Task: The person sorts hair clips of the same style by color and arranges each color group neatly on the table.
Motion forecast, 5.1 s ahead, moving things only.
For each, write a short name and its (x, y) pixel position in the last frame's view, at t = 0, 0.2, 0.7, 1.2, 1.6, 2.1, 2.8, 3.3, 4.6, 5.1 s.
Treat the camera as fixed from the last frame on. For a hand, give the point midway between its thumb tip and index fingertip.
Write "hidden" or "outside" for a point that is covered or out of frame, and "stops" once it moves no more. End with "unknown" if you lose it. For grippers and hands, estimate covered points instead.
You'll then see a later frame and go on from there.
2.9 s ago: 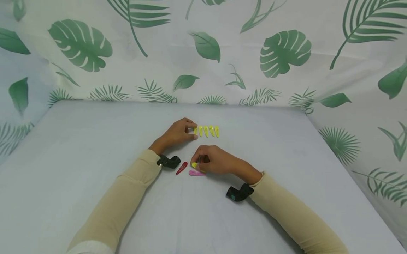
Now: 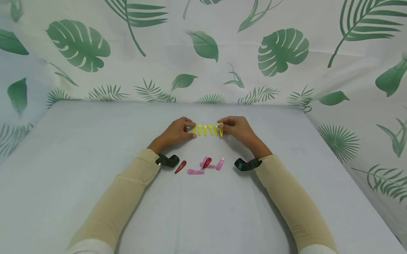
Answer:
pink hair clip: (195, 172) (195, 172) (195, 172) (195, 172) (195, 172) (195, 172) (195, 172) (195, 172) (194, 168) (195, 158)
left hand: (203, 130) (203, 130) (203, 129) (203, 129) (204, 129) (204, 128) (203, 139) (204, 163) (204, 167) (205, 155)
right hand: (225, 126) (226, 126) (225, 126) (226, 126) (228, 123) (232, 122) (219, 143) (223, 156) (222, 163) (223, 157)

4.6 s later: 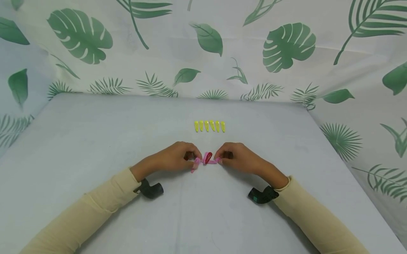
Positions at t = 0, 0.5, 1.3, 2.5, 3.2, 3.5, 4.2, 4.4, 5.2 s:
pink hair clip: (196, 164) (197, 154) (197, 142) stops
pink hair clip: (219, 160) (221, 153) (217, 145) (205, 139) stops
red hair clip: (208, 158) (208, 158) (208, 158) (208, 158) (208, 158) (208, 158) (208, 158) (209, 161) (209, 167)
left hand: (206, 163) (208, 151) (208, 139) (204, 135) (204, 137) (205, 137) (206, 141) stops
right hand: (224, 160) (226, 154) (220, 143) (210, 135) (208, 135) (209, 134) (214, 144) (213, 147) (209, 152)

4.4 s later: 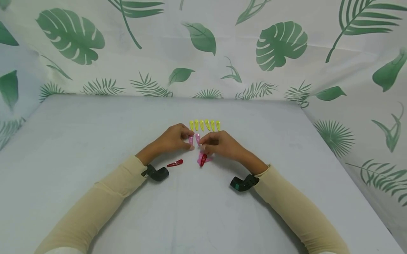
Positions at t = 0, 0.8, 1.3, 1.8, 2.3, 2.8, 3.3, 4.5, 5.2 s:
pink hair clip: (200, 156) (199, 157) (199, 156) (202, 153) (203, 150) (206, 144) (208, 141) stops
right hand: (207, 147) (204, 152) (204, 155) (205, 152) (206, 148) (210, 142) (211, 137) stops

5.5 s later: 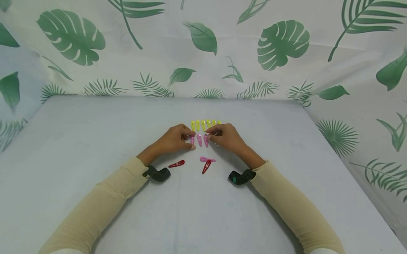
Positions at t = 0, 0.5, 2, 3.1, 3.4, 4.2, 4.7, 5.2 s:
pink hair clip: (207, 159) (207, 159) (203, 160) (207, 152) (210, 148) (216, 138) (214, 139) (212, 140)
right hand: (214, 136) (213, 140) (206, 157) (209, 149) (211, 144) (220, 135) stops

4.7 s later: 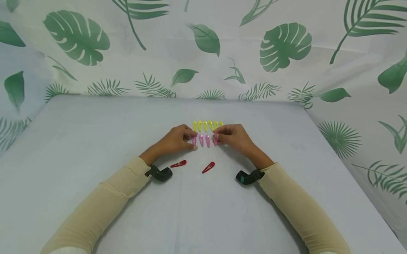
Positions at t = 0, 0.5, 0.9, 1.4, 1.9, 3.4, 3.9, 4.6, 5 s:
red hair clip: (179, 164) (179, 164) (179, 164) (179, 164) (179, 164) (184, 164) (190, 162) (196, 158) (196, 156)
red hair clip: (209, 167) (209, 167) (209, 167) (209, 167) (209, 167) (208, 167) (207, 165) (207, 160) (205, 157)
left hand: (204, 141) (204, 141) (204, 141) (204, 139) (205, 139) (192, 166) (200, 160) (205, 152) (204, 151)
right hand: (221, 135) (220, 135) (220, 135) (221, 135) (226, 137) (213, 161) (212, 165) (211, 157) (209, 153)

